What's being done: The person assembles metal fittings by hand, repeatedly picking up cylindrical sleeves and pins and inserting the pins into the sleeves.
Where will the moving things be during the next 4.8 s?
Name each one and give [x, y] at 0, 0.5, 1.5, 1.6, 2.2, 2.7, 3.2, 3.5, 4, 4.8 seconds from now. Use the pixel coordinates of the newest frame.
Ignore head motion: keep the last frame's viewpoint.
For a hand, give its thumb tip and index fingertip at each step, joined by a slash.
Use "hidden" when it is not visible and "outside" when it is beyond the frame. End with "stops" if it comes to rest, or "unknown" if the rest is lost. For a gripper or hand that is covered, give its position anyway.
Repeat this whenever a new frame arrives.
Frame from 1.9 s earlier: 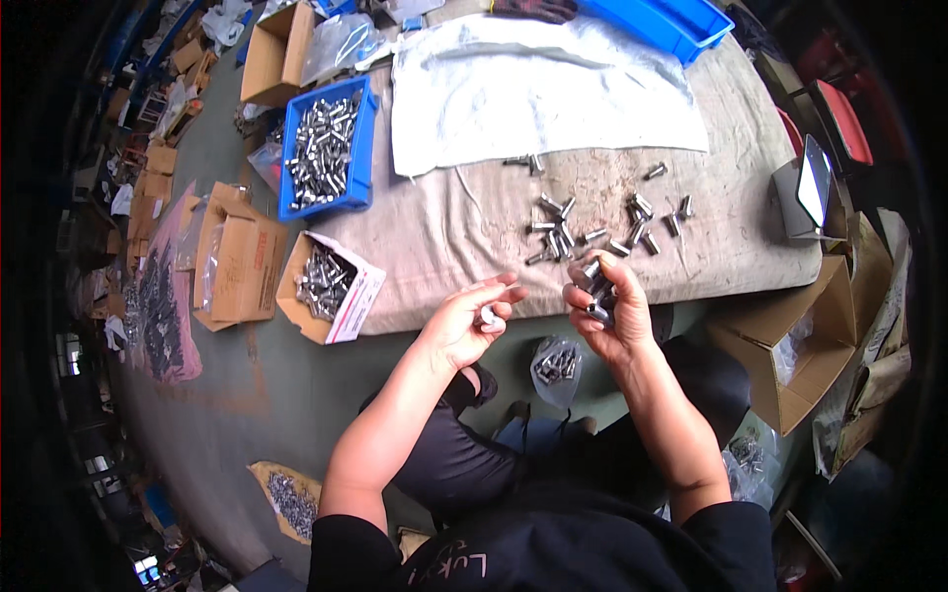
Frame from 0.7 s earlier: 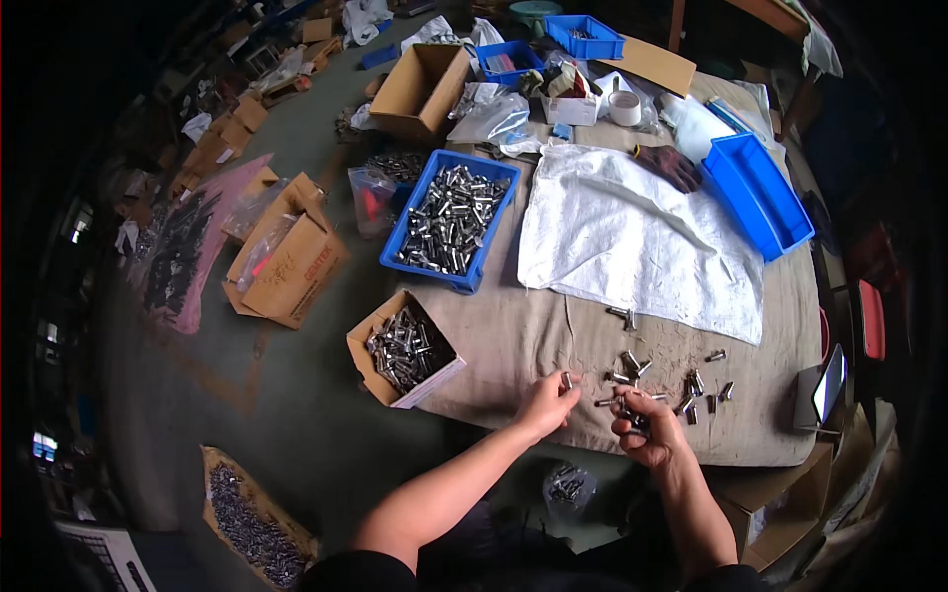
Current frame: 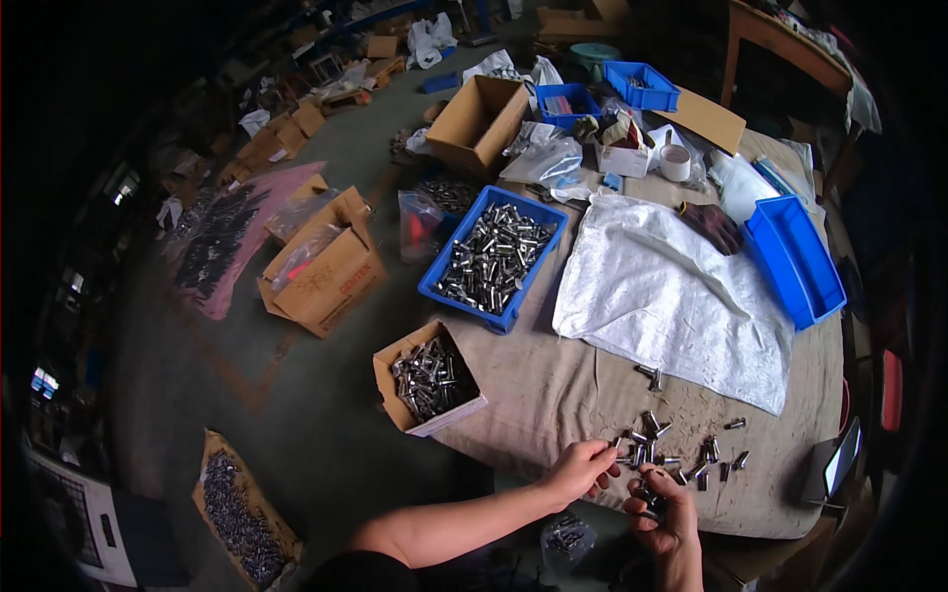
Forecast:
handful of steel sleeve fittings: [652, 497] [653, 481] [649, 485] [641, 486] [639, 491] [648, 485] [651, 481] [635, 492] [635, 493] [620, 483]
left hand: [613, 453]/[622, 456] [610, 433]/[611, 433] [620, 458]/[629, 463] [609, 460]/[626, 471] [609, 469]/[627, 486] [619, 461]/[638, 473] [629, 447]/[655, 460] [619, 455]/[649, 463] [624, 459]/[651, 464] [615, 457]/[636, 457]
right hand: [657, 474]/[647, 468] [659, 451]/[655, 453] [656, 458]/[657, 451] [649, 462]/[652, 454] [623, 486]/[633, 473] [630, 480]/[639, 470] [636, 475]/[641, 465] [611, 486]/[618, 480] [616, 489]/[623, 480] [602, 483]/[611, 466]

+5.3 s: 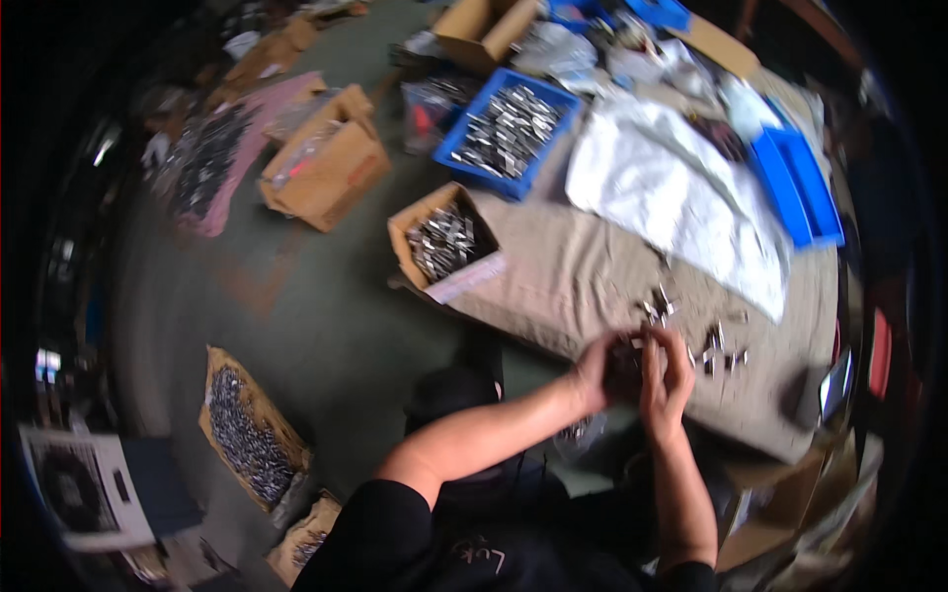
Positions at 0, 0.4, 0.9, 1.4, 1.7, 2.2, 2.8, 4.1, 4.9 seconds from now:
handful of steel sleeve fittings: [628, 363] [598, 361] [556, 427] [541, 453] [539, 456] [530, 461] [518, 464] [515, 473] [520, 474]
left hand: [624, 326]/[643, 333] [598, 317]/[620, 336] [555, 388]/[573, 408] [542, 415]/[553, 428] [530, 412]/[551, 434] [516, 416]/[545, 437] [531, 450]/[539, 430] [498, 429]/[533, 440] [507, 435]/[540, 425]
right hand: [650, 344]/[649, 330] [652, 353]/[646, 345] [595, 413]/[588, 403] [565, 452]/[568, 444] [556, 465]/[560, 444] [561, 453]/[555, 447] [561, 451]/[557, 437] [573, 453]/[555, 439] [547, 463]/[540, 456]

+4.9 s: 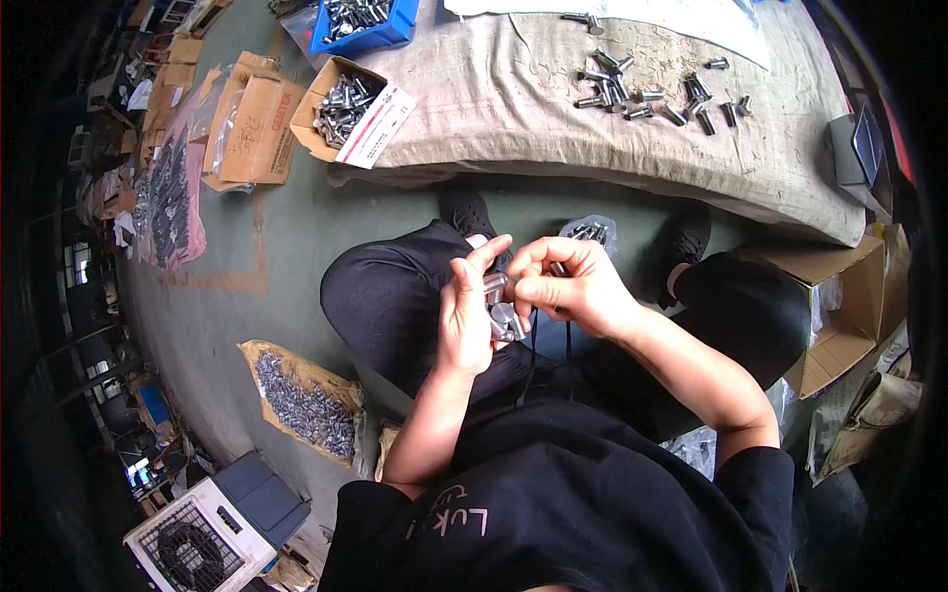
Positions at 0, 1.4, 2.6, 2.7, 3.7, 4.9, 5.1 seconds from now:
handful of steel sleeve fittings: [501, 309] [490, 302] [504, 307] [501, 304] [502, 287] [510, 289] [511, 289]
left hand: [452, 261]/[510, 243] [476, 272]/[489, 260] [511, 306]/[512, 250] [503, 302]/[508, 251] [494, 294]/[489, 266] [502, 298]/[499, 258] [504, 299]/[497, 264]

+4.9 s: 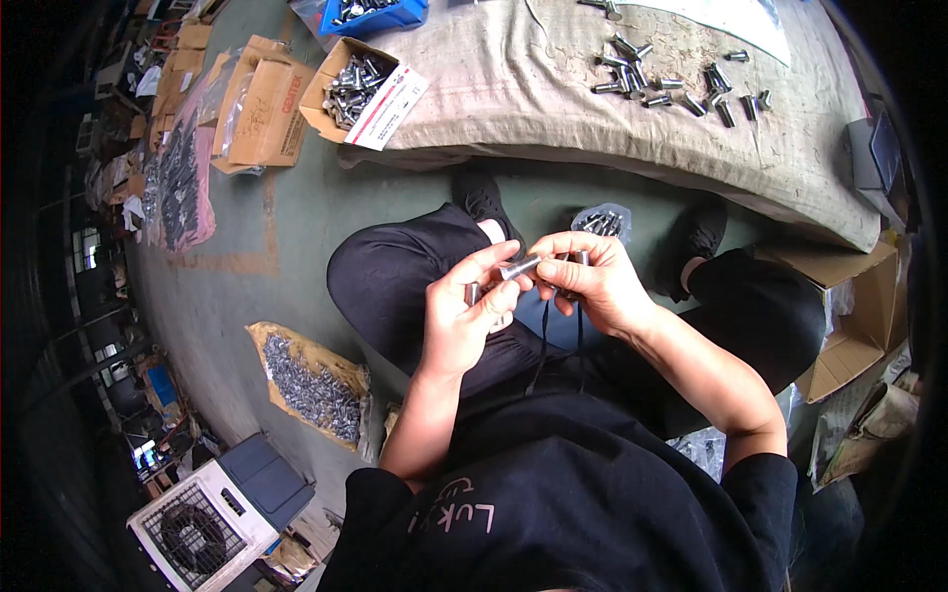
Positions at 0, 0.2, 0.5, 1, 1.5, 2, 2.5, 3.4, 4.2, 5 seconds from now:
handful of steel sleeve fittings: [521, 275] [523, 276] [561, 277] [554, 281] [564, 273] [566, 273] [565, 272] [557, 287] [559, 275] [567, 276]
left hand: [513, 285]/[512, 243] [515, 285]/[509, 249] [487, 267]/[504, 237] [497, 275]/[486, 228] [508, 282]/[495, 239] [508, 280]/[499, 245] [506, 281]/[500, 247] [495, 269]/[502, 223] [490, 264]/[498, 238] [514, 295]/[509, 241]
right hand: [543, 266]/[531, 259] [544, 264]/[532, 255] [563, 246]/[551, 250] [529, 289]/[523, 276] [537, 277]/[533, 265] [538, 276]/[533, 259] [540, 276]/[534, 257] [536, 277]/[532, 272] [541, 265]/[528, 255] [571, 247]/[555, 251]

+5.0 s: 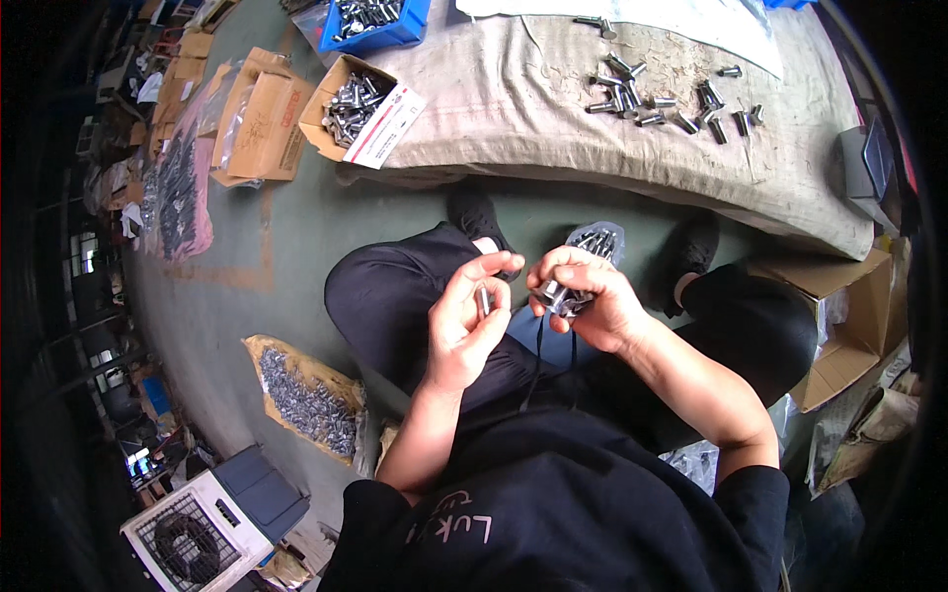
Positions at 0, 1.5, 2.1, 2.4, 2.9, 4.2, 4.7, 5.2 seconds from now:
handful of steel sleeve fittings: [560, 296] [566, 301] [597, 256] [599, 244] hidden hidden hidden hidden
left hand: [509, 314]/[504, 261] [511, 285]/[514, 266] [578, 258]/[562, 243] [571, 249]/[567, 239] [566, 204]/[561, 191] [614, 119]/[623, 106] [654, 132]/[643, 95] [629, 137]/[626, 115]
right hand: [564, 267]/[549, 272] [559, 262]/[540, 279] [594, 245]/[594, 248] [597, 251]/[605, 242] [634, 253]/[639, 253] [600, 275]/[598, 264] [591, 275]/[594, 268] [593, 281]/[593, 272]

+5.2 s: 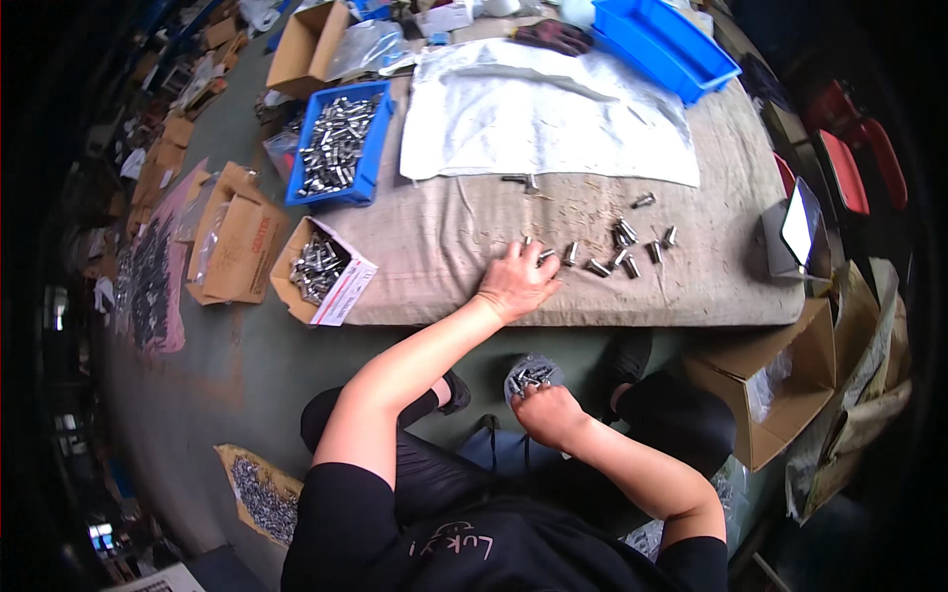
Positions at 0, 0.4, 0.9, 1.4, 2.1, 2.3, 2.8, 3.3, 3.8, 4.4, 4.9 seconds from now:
bunch of steel sleeve fittings: [536, 258] [533, 267] [525, 254] [472, 214] [449, 369] [445, 386] [453, 400] [452, 408] [438, 437] [453, 420] [440, 424]
left hand: [552, 283]/[548, 265] [550, 281]/[547, 266] [537, 254]/[529, 246] [447, 199]/[464, 191] [425, 342]/[440, 343] [420, 366]/[434, 366] [428, 382]/[439, 374] [439, 387]/[442, 380] [422, 422]/[430, 426] [435, 396]/[458, 385] [439, 403]/[447, 383]
right hand: [526, 413]/[527, 404] [530, 414]/[528, 405] [530, 416]/[530, 411] [530, 412]/[528, 404] [487, 365]/[481, 351] [476, 386]/[473, 363] [462, 417]/[459, 392] [460, 425]/[455, 399] [477, 388]/[467, 388] [466, 419]/[471, 404] [494, 375]/[496, 383]

